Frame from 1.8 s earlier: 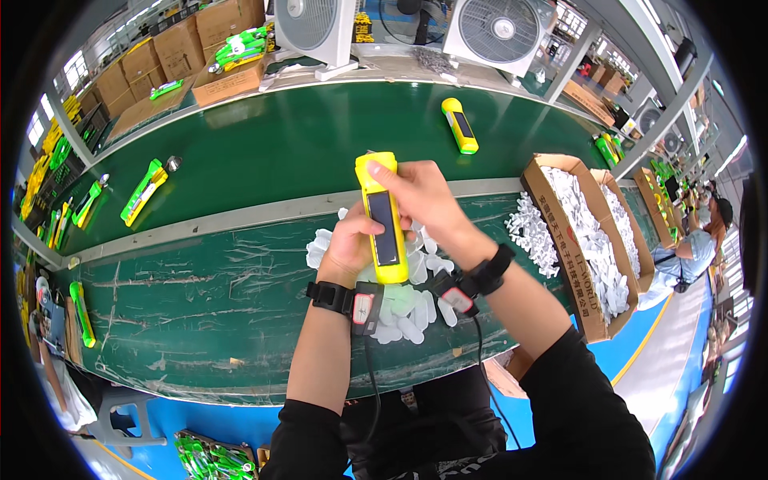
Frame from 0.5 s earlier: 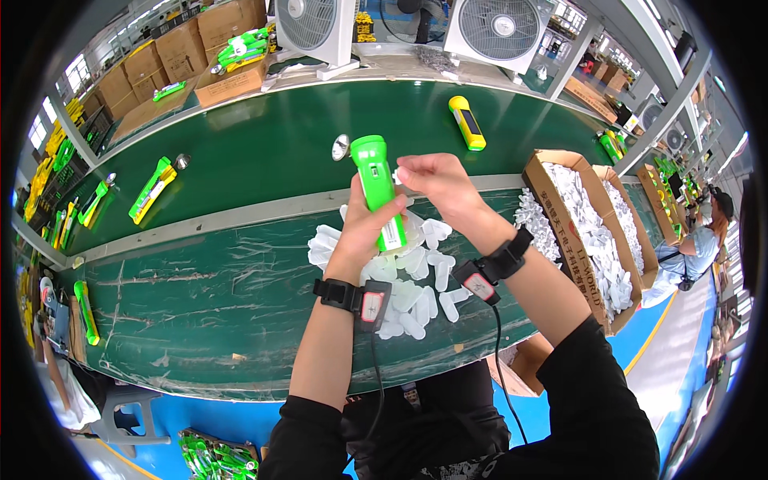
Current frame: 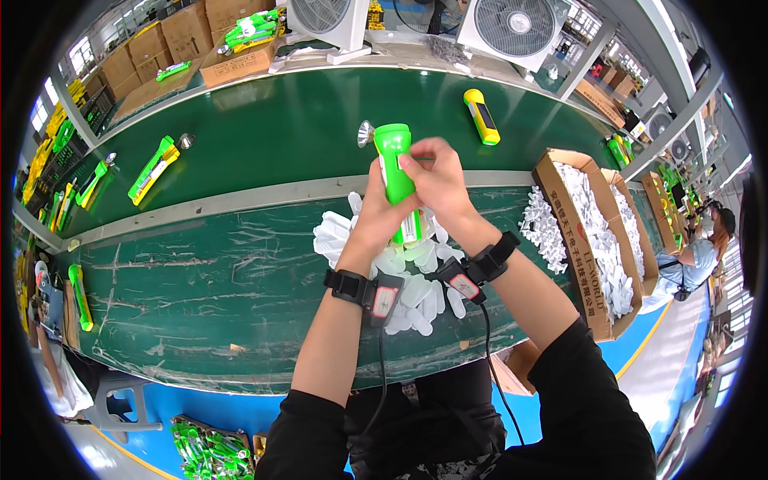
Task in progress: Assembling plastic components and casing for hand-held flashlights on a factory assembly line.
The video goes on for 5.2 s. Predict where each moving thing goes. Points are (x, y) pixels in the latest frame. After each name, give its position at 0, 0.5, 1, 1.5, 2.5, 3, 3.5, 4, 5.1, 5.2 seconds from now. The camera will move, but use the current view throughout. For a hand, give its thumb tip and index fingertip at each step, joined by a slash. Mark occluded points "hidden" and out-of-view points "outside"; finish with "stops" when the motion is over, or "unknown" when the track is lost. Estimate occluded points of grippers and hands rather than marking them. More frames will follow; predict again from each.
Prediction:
yellow flashlight with solar panel and green back: (400, 184) (404, 183) (402, 186) (437, 168) (385, 110) (413, 113) stops
green flashlight with solar panel and yellow back: (154, 169) (154, 169) (154, 169) (154, 169) (154, 169) (154, 169) hidden hidden (340, 188) (348, 186)
left hand: (423, 194)/(399, 154) (418, 195)/(398, 155) (365, 162)/(395, 175) (375, 181)/(391, 160) (350, 134)/(339, 97) (260, 117)/(228, 96) unknown
right hand: (404, 157)/(412, 146) (393, 154)/(401, 137) (509, 147)/(465, 132) (513, 168)/(490, 145) (486, 163)/(454, 146) (500, 165)/(468, 151) (492, 172)/(463, 159) (485, 171)/(460, 161) (463, 164)/(442, 160) (460, 164)/(445, 161)

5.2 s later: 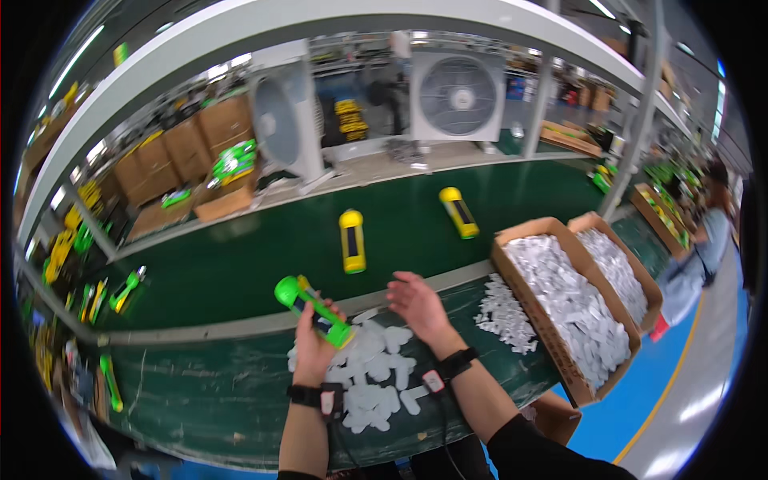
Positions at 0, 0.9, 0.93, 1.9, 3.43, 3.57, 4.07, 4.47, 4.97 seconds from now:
green flashlight with solar panel and yellow back: (314, 312) (338, 296) (340, 295) (331, 305) (330, 308) (330, 309) (329, 309) (327, 309) (318, 309)
white oval plastic cover: hidden hidden hidden hidden (440, 303) (449, 312) (366, 293) (330, 296) (318, 301)
left hand: (310, 301)/(322, 294) (321, 296)/(340, 282) (322, 295)/(341, 282) (346, 300)/(344, 285) (343, 300)/(343, 287) (345, 299)/(345, 286) (348, 303)/(341, 285) (357, 302)/(341, 280) (331, 293)/(335, 280)
right hand: (410, 277)/(399, 275) (370, 316)/(372, 295) (372, 315)/(374, 295) (370, 324)/(366, 308) (443, 304)/(438, 296) (452, 310)/(450, 304) (372, 296)/(372, 287) (334, 295)/(337, 288) (328, 307)/(330, 301)

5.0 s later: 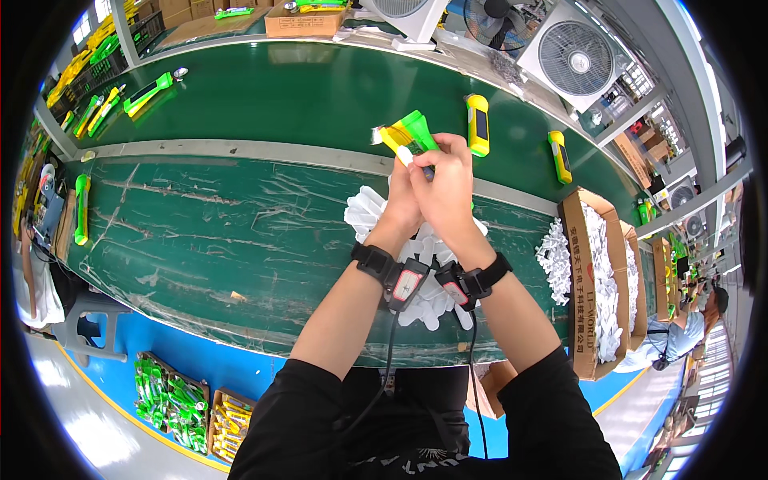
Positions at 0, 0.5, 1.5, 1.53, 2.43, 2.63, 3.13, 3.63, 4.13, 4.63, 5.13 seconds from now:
green flashlight with solar panel and yellow back: (420, 162) (433, 164) (433, 177) (432, 178) (432, 181) (435, 182) (445, 204) (427, 187) (440, 183) (443, 182) (452, 181)
white oval plastic cover: (406, 156) (411, 148) (414, 157) (414, 157) (418, 164) (420, 162) (429, 162) (438, 162) (447, 161) hidden hidden
left hand: (427, 153)/(432, 142) (423, 147)/(436, 147) (430, 154)/(440, 157) (428, 153)/(440, 158) (443, 163)/(444, 158) (447, 172)/(447, 159) (450, 197)/(464, 198) (430, 171)/(451, 165) (445, 175)/(449, 171) (459, 184)/(446, 161) (460, 187)/(451, 162)
right hand: (416, 167)/(421, 161) (455, 189)/(458, 174) (438, 207)/(445, 195) (437, 208)/(445, 196) (431, 215)/(449, 206) (461, 192)/(464, 196) (472, 151)/(454, 174) (502, 183)/(500, 186) (530, 252)/(539, 246) (520, 210)/(520, 212) (491, 171)/(482, 175)

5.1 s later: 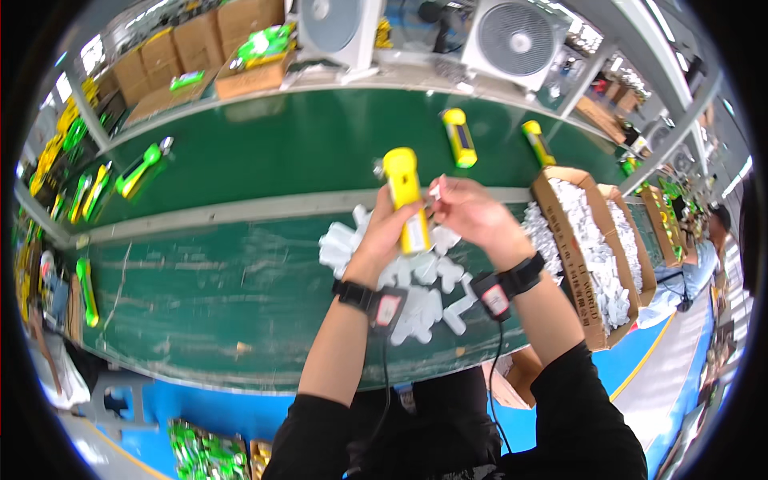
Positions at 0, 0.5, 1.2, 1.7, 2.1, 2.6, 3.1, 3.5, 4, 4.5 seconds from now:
green flashlight with solar panel and yellow back: (407, 200) (403, 203) (402, 206) (401, 216) (400, 217) (387, 218) (375, 216) (374, 216) (369, 213) (351, 190)
white oval plastic cover: hidden hidden hidden hidden hidden (393, 204) (376, 199) (377, 198) (369, 195) (358, 171)
small white switch button: (434, 191) (419, 189) hidden hidden hidden hidden hidden hidden hidden hidden
left hand: (414, 205)/(402, 183) (416, 207)/(402, 180) (408, 197)/(401, 180) (402, 201)/(403, 195) (398, 202)/(406, 195) (369, 193)/(394, 206) (357, 192)/(384, 196) (360, 197)/(386, 195) (353, 196)/(380, 192) (332, 181)/(370, 165)
right hand: (436, 182)/(429, 188) (420, 189)/(416, 185) (408, 190)/(410, 177) (404, 192)/(400, 183) (405, 196)/(404, 189) (500, 178)/(460, 164) (494, 179)/(459, 167) (491, 181)/(459, 170) (486, 181)/(456, 171) (466, 179)/(444, 169)

